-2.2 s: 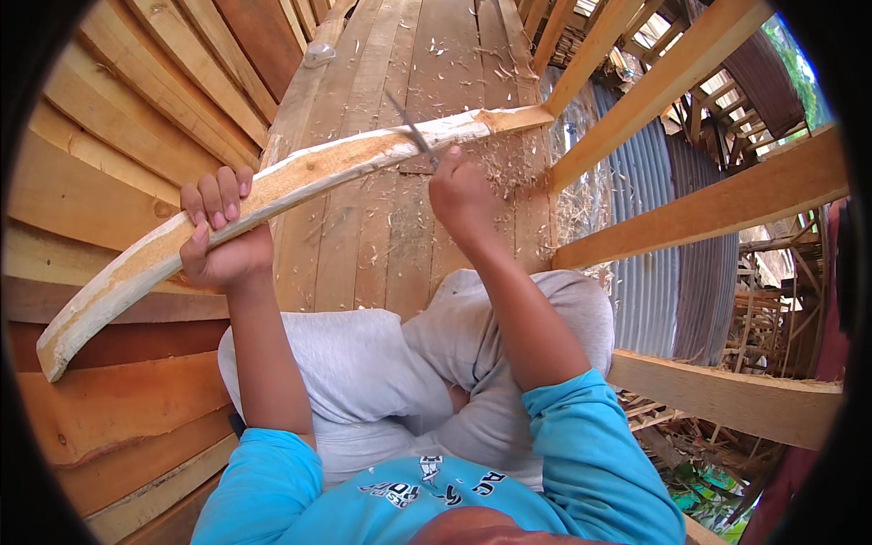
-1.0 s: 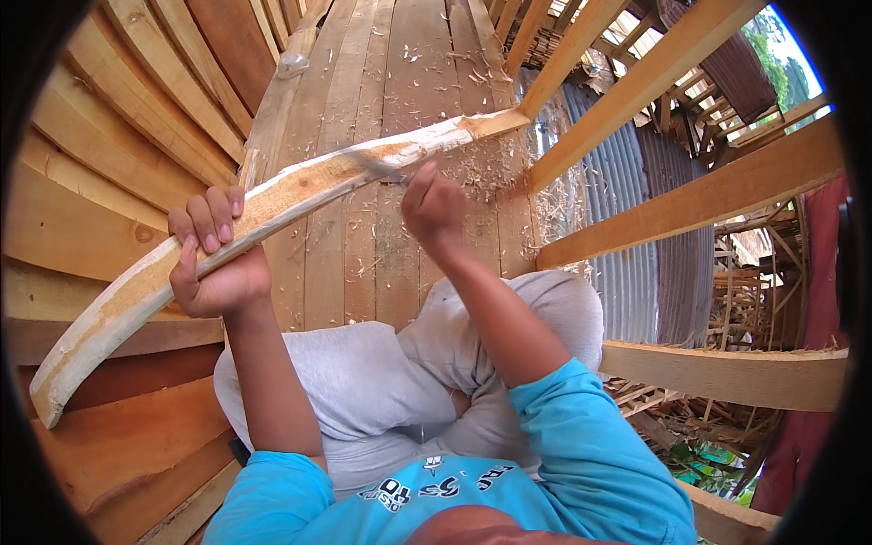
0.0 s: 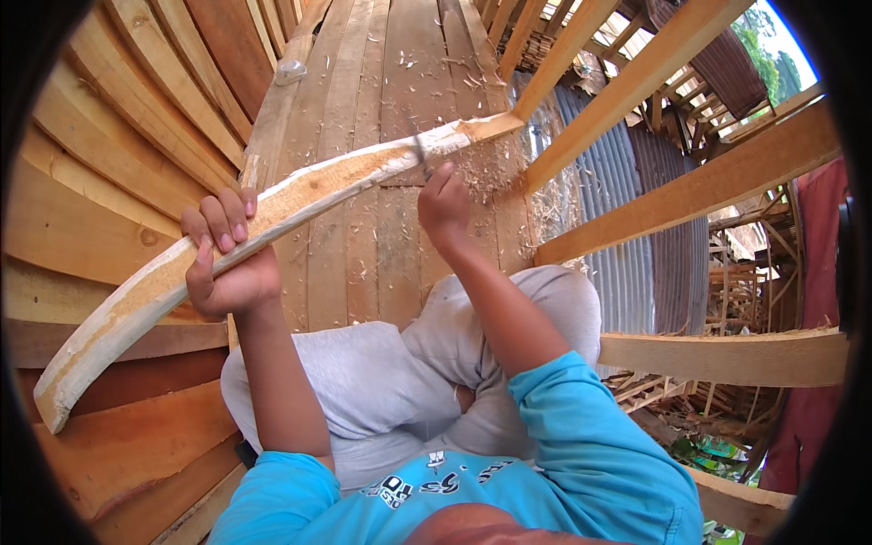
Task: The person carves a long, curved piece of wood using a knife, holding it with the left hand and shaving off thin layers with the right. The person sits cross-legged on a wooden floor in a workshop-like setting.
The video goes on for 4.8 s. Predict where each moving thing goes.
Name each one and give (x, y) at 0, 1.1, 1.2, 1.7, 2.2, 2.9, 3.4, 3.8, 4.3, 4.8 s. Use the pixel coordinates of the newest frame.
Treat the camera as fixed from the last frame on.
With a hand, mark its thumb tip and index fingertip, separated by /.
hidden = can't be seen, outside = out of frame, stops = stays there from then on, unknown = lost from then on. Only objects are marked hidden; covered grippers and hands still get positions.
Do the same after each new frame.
long curved piece of wood: (286, 200) (302, 192) (296, 195) (304, 190) (292, 197) (306, 190) (295, 196) (298, 193) (290, 197) (285, 199)
carving knife: (425, 163) (446, 156) (402, 185) (405, 201) (392, 174) (433, 155) (396, 179) (448, 150) stops
right hand: (444, 165)/(433, 190) (464, 159)/(451, 182) (423, 176)/(425, 198) (430, 182)/(422, 202) (409, 174)/(418, 198) (459, 157)/(450, 185) (420, 173)/(422, 197) (468, 151)/(462, 175) stops

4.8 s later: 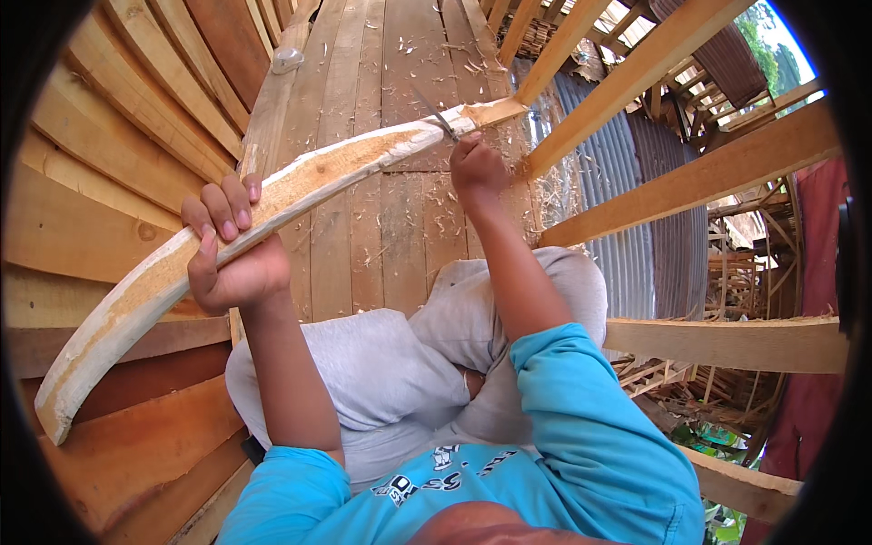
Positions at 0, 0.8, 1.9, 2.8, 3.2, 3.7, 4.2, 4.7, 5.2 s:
long curved piece of wood: (289, 187) (284, 193) (269, 171) (266, 183) (277, 193) (291, 190) (287, 144) stops
carving knife: (451, 134) (447, 136) (440, 151) (451, 125) (433, 133) (470, 126) (425, 133) (440, 119) (446, 123)
left hand: (214, 241)/(209, 238) (210, 245)/(207, 243) (221, 221)/(210, 212) (225, 232)/(212, 218) (216, 246)/(208, 236) (214, 245)/(207, 238) (248, 262)/(239, 229) (265, 486)/(261, 475) (329, 527)/(296, 492)
right hand: (472, 138)/(468, 160) (463, 134)/(454, 159) (452, 146)/(444, 179) (452, 128)/(446, 147) (438, 144)/(435, 167) (480, 135)/(475, 154) (434, 131)/(435, 147) (439, 132)/(446, 133) (447, 136)/(449, 150)

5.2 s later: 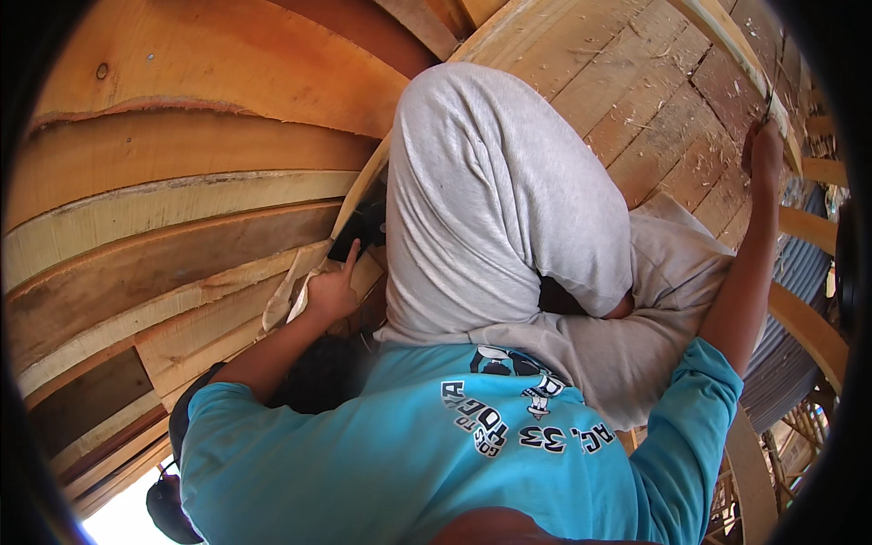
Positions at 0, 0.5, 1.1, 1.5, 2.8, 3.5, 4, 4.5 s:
carving knife: (766, 112) (766, 118) (765, 120) (764, 120) (764, 122) (764, 123) (750, 104) (746, 96)
left hand: (345, 293)/(354, 239) (352, 291)/(353, 241) (348, 252)/(332, 236) (342, 245)/(334, 239) (352, 258)/(357, 220) (346, 246)/(343, 213) (716, 229)/(743, 212) (664, 13)/outside
right hand: (760, 120)/(750, 129) (767, 121)/(755, 139) (768, 123)/(756, 147) (768, 126)/(759, 151) (767, 128)/(755, 150) (762, 130)/(753, 152) (761, 116)/(737, 141) (765, 116)/(735, 124)

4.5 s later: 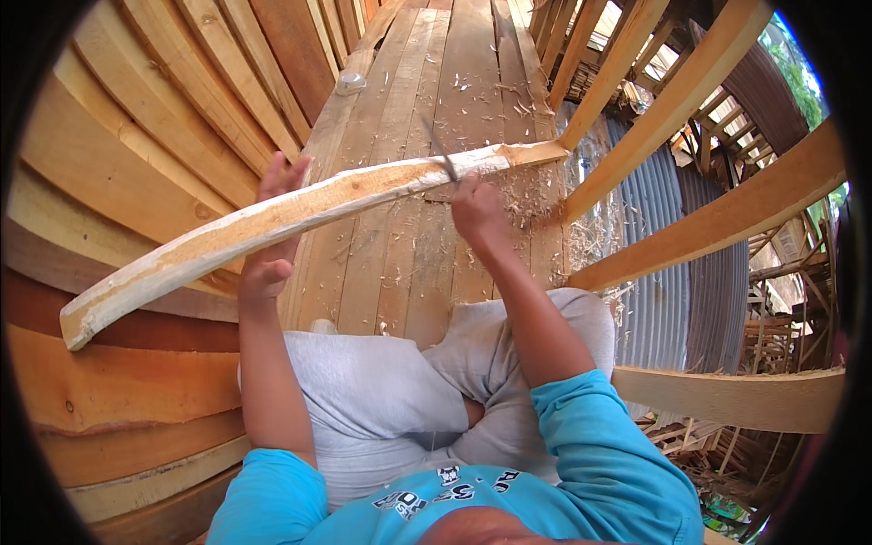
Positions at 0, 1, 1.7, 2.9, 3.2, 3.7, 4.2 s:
long curved piece of wood: (311, 204) (336, 191) (331, 193) (336, 188) (340, 186) (342, 186) (335, 192)
carving knife: (454, 176) (484, 170) (488, 173) (478, 170) (485, 169) (510, 163) (443, 187)
left hand: (295, 260)/(292, 176) (269, 218)/(255, 219) stops
right hand: (475, 174)/(464, 203) (496, 178)/(488, 201) (499, 173)/(489, 197) (487, 172)/(479, 198) (487, 176)/(478, 199) (511, 174)/(493, 195) (485, 176)/(474, 197)

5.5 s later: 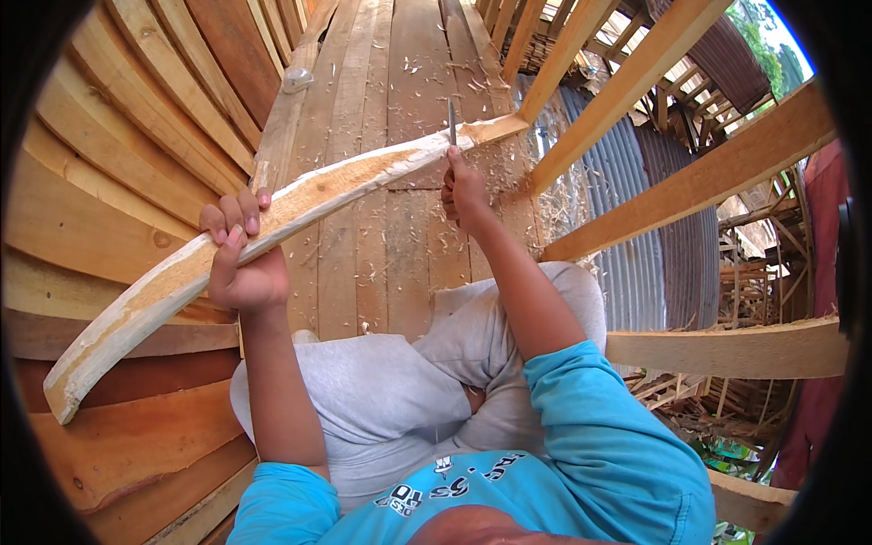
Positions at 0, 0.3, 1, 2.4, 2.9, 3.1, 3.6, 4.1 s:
long curved piece of wood: (297, 200) (298, 198) (298, 202) (282, 211) stops
carving knife: (454, 142) (466, 153) (515, 206) (521, 172) (445, 187) (520, 171) (525, 176) (468, 190)
right hand: (454, 147)/(459, 185) (467, 136)/(471, 173) (505, 213)/(514, 214) (515, 185)/(527, 182) (459, 196)/(463, 190) (502, 190)/(508, 190) (513, 200)/(515, 201) (477, 205)/(481, 206)

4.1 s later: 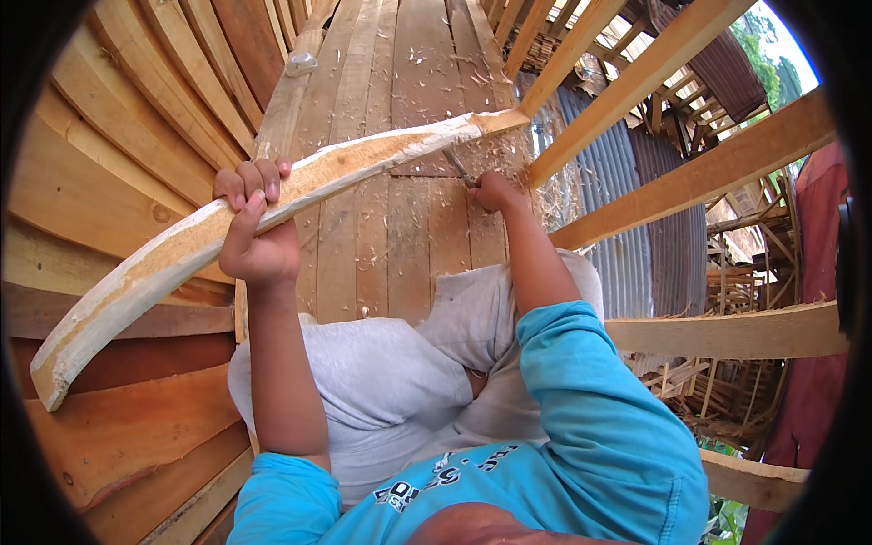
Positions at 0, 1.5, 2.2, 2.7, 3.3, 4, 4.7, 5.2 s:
long curved piece of wood: (301, 181) (311, 175) (320, 169) (314, 173) (310, 176) stops
carving knife: (469, 180) (440, 204) (444, 202) (455, 172) (452, 173) (483, 182) (511, 178) (520, 174)
right hand: (478, 194)/(482, 196) (474, 173)/(487, 173) (445, 204)/(456, 197) (460, 175)/(459, 163) (463, 183)/(460, 183) (499, 192)/(501, 189) (519, 189)/(522, 187) (525, 189)/(528, 187)

